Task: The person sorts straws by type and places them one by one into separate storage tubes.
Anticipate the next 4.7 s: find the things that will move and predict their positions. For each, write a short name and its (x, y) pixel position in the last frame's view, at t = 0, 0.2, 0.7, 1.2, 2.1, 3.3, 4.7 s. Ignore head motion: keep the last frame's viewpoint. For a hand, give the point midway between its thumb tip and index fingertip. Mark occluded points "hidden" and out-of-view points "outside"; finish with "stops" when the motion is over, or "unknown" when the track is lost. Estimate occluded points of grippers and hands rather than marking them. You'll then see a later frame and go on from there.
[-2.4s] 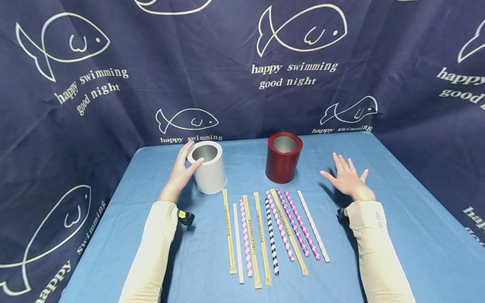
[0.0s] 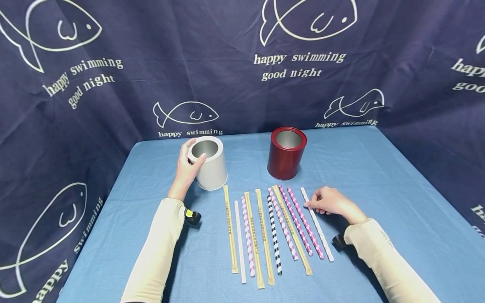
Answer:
pale pink and white striped straw: (317, 224) (317, 224) (319, 223) (318, 217) (319, 199) (321, 188) (322, 171)
right hand: (314, 208) (314, 209) (316, 208) (316, 199) (320, 179) (325, 171) (333, 162)

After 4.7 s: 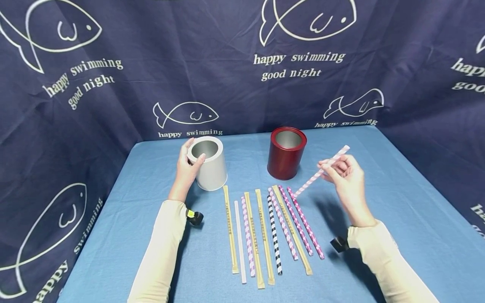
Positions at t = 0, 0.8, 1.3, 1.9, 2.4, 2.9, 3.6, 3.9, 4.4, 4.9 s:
pale pink and white striped straw: (321, 171) (314, 161) (309, 155) (297, 150) (288, 143) (282, 138) (269, 131) (263, 128) (251, 126) (238, 130)
right hand: (332, 162) (326, 152) (320, 146) (308, 141) (299, 134) (294, 130) (280, 123) (273, 122) (259, 120) (245, 124)

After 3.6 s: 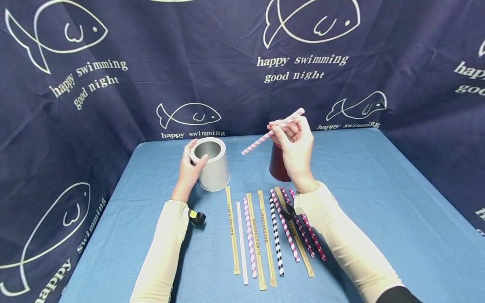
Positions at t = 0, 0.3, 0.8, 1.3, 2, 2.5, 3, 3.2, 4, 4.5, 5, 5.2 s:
pale pink and white striped straw: (273, 132) (267, 130) (255, 127) (241, 131) (231, 139) (225, 142) (221, 146) (219, 148) (216, 153) stops
right hand: (283, 125) (277, 123) (263, 121) (248, 125) (239, 131) (234, 132) (227, 136) (225, 138) (221, 144) stops

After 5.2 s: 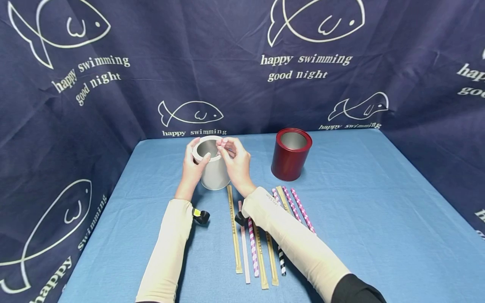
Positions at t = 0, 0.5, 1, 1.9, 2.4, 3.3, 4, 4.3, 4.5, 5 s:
right hand: (223, 144) (223, 143) (228, 145) (251, 150) (258, 154) (282, 165) (297, 172) (299, 178) (300, 181) (299, 190)

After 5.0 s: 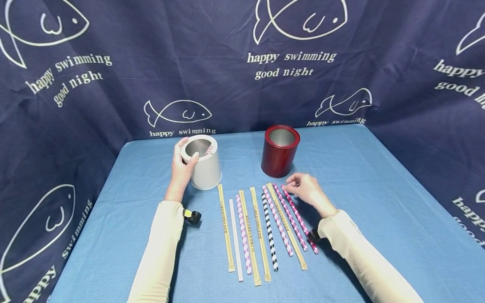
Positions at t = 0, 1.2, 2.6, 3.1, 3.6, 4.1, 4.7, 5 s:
hot pink straw with white dots: (299, 219) (296, 221) (300, 204) (299, 196) (297, 187) (297, 176) (297, 166) (297, 159)
right hand: (290, 186) (292, 202) (298, 183) (298, 176) (299, 167) (302, 161) (306, 155) (307, 150)

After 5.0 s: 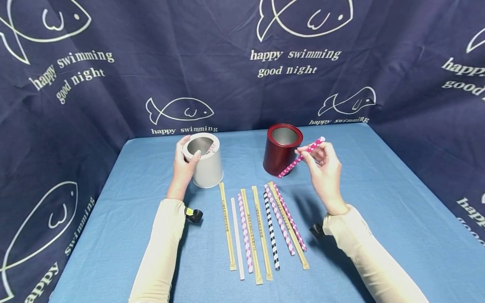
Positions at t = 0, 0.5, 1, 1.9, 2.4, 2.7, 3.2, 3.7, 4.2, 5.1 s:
hot pink straw with white dots: (300, 158) (288, 154) (277, 152) (252, 123) (238, 120) (229, 124) (216, 136) (213, 140) (213, 142) (212, 144)
right hand: (310, 150) (299, 145) (289, 143) (263, 113) (246, 111) (236, 113) (225, 121) (217, 131) (217, 132) (225, 134)

